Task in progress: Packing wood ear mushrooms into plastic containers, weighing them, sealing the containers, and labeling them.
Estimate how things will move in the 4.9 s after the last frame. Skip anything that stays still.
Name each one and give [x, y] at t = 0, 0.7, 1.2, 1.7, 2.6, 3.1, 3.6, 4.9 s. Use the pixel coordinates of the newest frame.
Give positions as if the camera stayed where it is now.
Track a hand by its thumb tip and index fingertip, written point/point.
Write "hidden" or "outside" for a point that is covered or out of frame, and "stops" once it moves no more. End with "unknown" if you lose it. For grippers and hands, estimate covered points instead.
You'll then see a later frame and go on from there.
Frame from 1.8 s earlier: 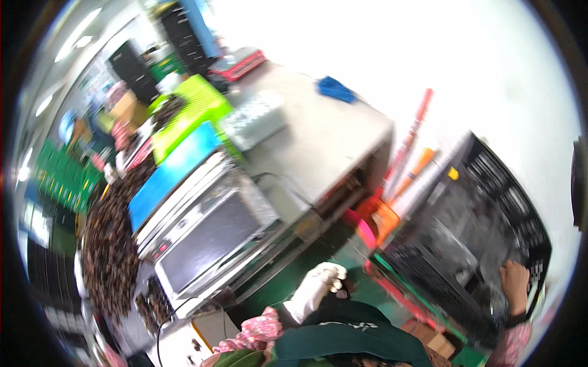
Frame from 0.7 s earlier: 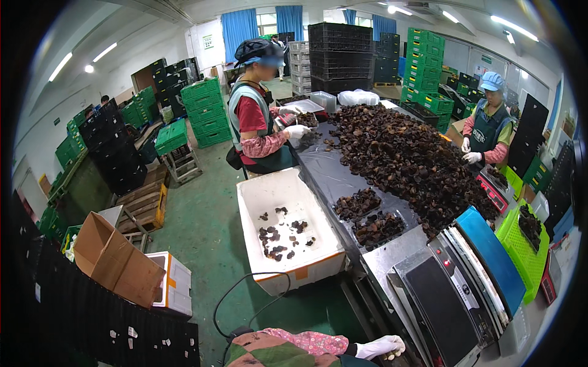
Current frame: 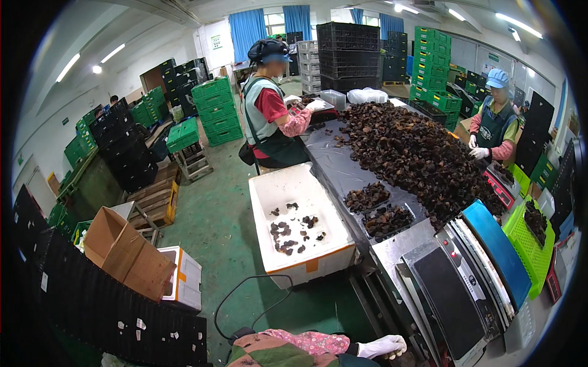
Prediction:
left hand: [403, 346]/[403, 349] [403, 342]/[402, 346] [405, 341]/[403, 346] [403, 344]/[401, 347] [406, 341]/[403, 346] [408, 346]/[405, 350] [405, 359]/[403, 363] [457, 248]/[457, 254]

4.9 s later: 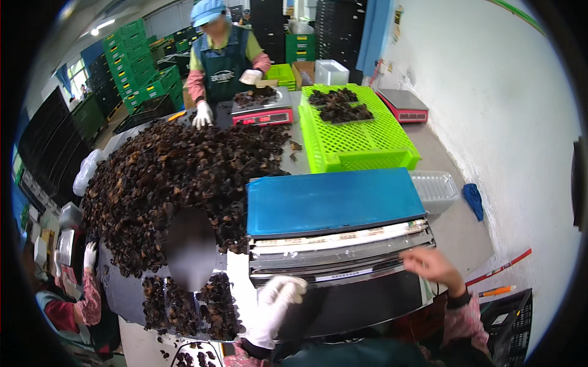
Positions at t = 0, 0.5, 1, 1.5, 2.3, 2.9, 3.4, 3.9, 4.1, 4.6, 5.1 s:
white sheet of green label stickers: hidden hidden hidden hidden hidden hidden hidden [504, 361] [479, 366] outside [461, 365]
left hand: [291, 285]/[298, 284] [274, 271]/[277, 271] [239, 293]/[243, 293] [243, 306]/[240, 302] [325, 303]/[319, 289] [489, 354]/[488, 345] [490, 359]/[498, 355] [483, 356]/[498, 329] [466, 354]/[476, 341] [457, 344]/[454, 343] [438, 346]/[436, 347]
right hand: [407, 263]/[404, 256] [426, 200]/[426, 198] [426, 198]/[425, 198] [431, 218]/[429, 217] outside/[504, 365] unknown

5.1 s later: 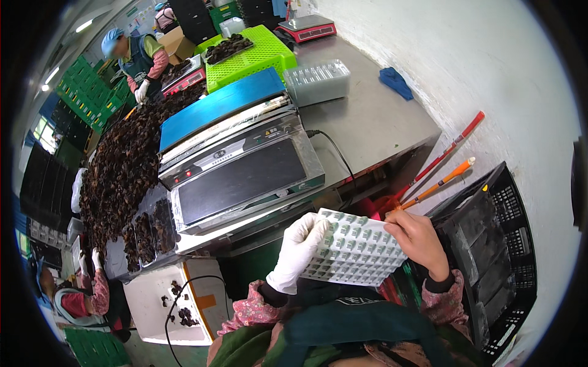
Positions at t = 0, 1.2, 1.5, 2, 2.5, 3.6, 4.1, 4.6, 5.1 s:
white sheet of green label stickers: [354, 250] [377, 260] [393, 250] [397, 246] [403, 261] [343, 265] hidden hidden hidden
small oval label sticker: hidden [460, 213] [490, 205] [480, 204] [480, 204] hidden hidden hidden hidden
small oval label sticker: hidden [457, 230] [479, 233] [495, 235] [488, 239] hidden hidden hidden hidden
left hand: [326, 223]/[329, 227] [343, 218]/[341, 228] [356, 216]/[355, 223] [361, 208]/[359, 218] [370, 223]/[366, 229] [347, 232]/[345, 237] [349, 234]/[347, 234] [349, 236]/[347, 237] [356, 243]/[353, 241]
right hand: [389, 224]/[393, 223] [459, 225]/[459, 226] [493, 204]/[492, 211] [499, 228]/[497, 233] [487, 239]/[499, 233] [360, 228]/[358, 223] [358, 227]/[358, 222] [358, 229]/[356, 225] [362, 224]/[360, 222]

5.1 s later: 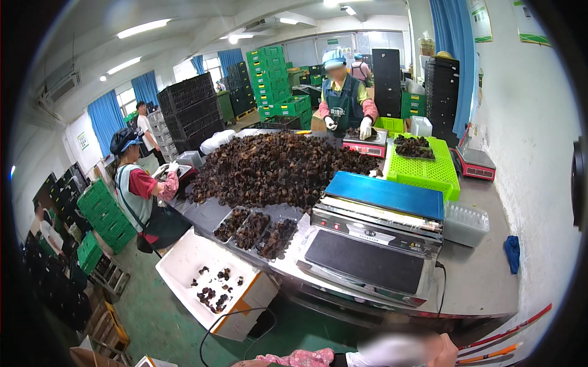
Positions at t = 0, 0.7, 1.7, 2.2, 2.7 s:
left hand: [418, 354]/[415, 353] [419, 349]/[408, 350] stops
right hand: [431, 345]/[431, 343] [431, 345]/[432, 343] [434, 342]/[433, 342] [445, 333]/[446, 333] [448, 330]/[451, 334]

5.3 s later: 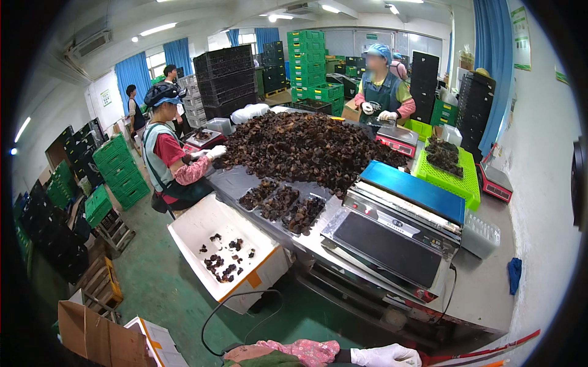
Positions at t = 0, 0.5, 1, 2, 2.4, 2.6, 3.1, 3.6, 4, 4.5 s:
left hand: outside/[418, 366] outside outside outside outside outside outside [444, 359]/[439, 360] [444, 361]/[446, 359] [444, 362]/[441, 362]

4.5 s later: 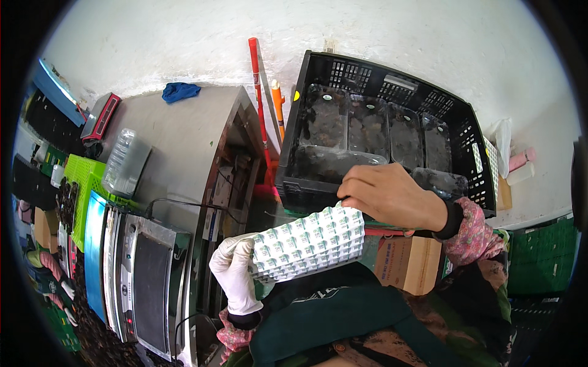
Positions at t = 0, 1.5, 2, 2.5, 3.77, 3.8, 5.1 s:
white sheet of green label stickers: [306, 244] [294, 247] [327, 248] [333, 249] [233, 268] [233, 266] [190, 157]
small oval label sticker: [341, 203] [320, 177] [320, 177] [320, 177] hidden hidden hidden
small oval label sticker: hidden [366, 149] [433, 201] [434, 193] hidden hidden hidden
left hand: [247, 240]/[249, 239] [235, 242]/[237, 243] [274, 233]/[270, 233] [278, 237]/[275, 238] [188, 261]/[197, 264] [191, 259]/[199, 262] [180, 352]/[179, 345]
right hand: [352, 204]/[351, 193] [352, 141]/[356, 137] [434, 199]/[430, 192] [431, 173]/[431, 167] [252, 243]/[257, 240] [254, 242]/[259, 239] [218, 146]/[220, 143]

